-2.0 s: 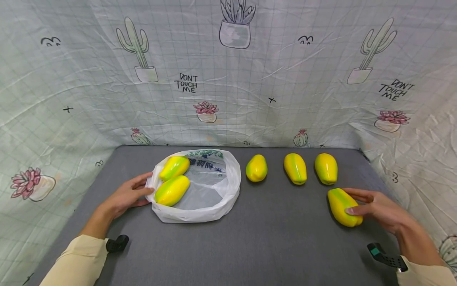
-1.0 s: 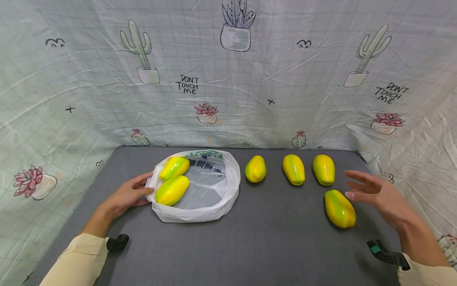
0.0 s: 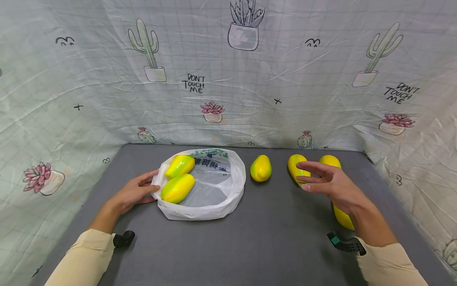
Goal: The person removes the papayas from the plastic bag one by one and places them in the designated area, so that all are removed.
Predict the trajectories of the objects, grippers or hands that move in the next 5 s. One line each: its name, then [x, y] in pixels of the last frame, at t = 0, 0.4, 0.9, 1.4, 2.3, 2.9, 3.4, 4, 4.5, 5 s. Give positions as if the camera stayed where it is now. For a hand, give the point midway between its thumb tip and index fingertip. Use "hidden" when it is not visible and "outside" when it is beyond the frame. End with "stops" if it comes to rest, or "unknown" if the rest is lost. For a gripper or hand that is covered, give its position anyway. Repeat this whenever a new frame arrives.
yellow-green papaya: [180, 166] [180, 166] [180, 166] [180, 166] [180, 166] [179, 165] [179, 166] [184, 159] [194, 159] [204, 161]
right hand: [299, 175] [274, 175] [241, 172] [213, 166] [190, 158] [183, 157] [183, 158] [186, 150] [193, 149] [202, 150]

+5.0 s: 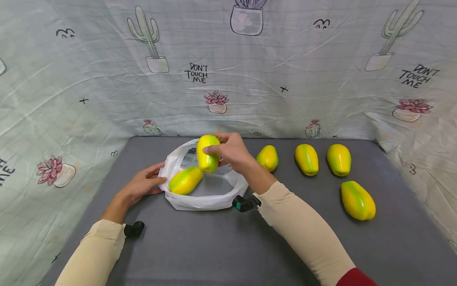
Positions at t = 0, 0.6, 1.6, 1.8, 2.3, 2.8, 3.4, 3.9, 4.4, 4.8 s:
yellow-green papaya: [208, 153] [232, 159] [282, 172] [286, 175] [299, 179] [308, 181] [313, 185] [314, 188] stops
right hand: [206, 142] [230, 147] [279, 160] [284, 162] [296, 167] [306, 168] [310, 172] [312, 174] stops

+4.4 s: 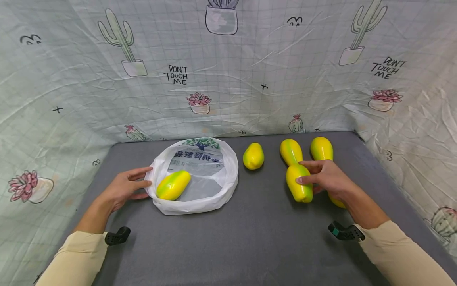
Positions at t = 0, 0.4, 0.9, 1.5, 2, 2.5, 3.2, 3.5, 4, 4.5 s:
right hand: [297, 170] [297, 171] [295, 175] [295, 176] [296, 165] [269, 162] [212, 167] [197, 169] [182, 174] [168, 174]

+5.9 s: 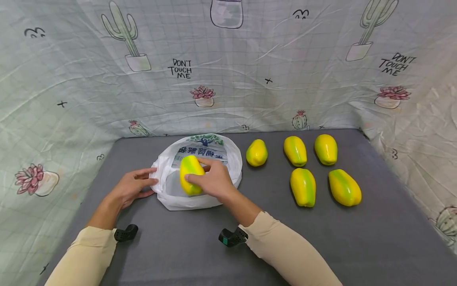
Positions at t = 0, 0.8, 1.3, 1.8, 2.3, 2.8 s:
yellow-green papaya: [192, 176] [225, 172] [241, 172] [254, 175] [260, 179] [261, 184]
right hand: [188, 167] [224, 165] [241, 165] [256, 168] [261, 173] [263, 177]

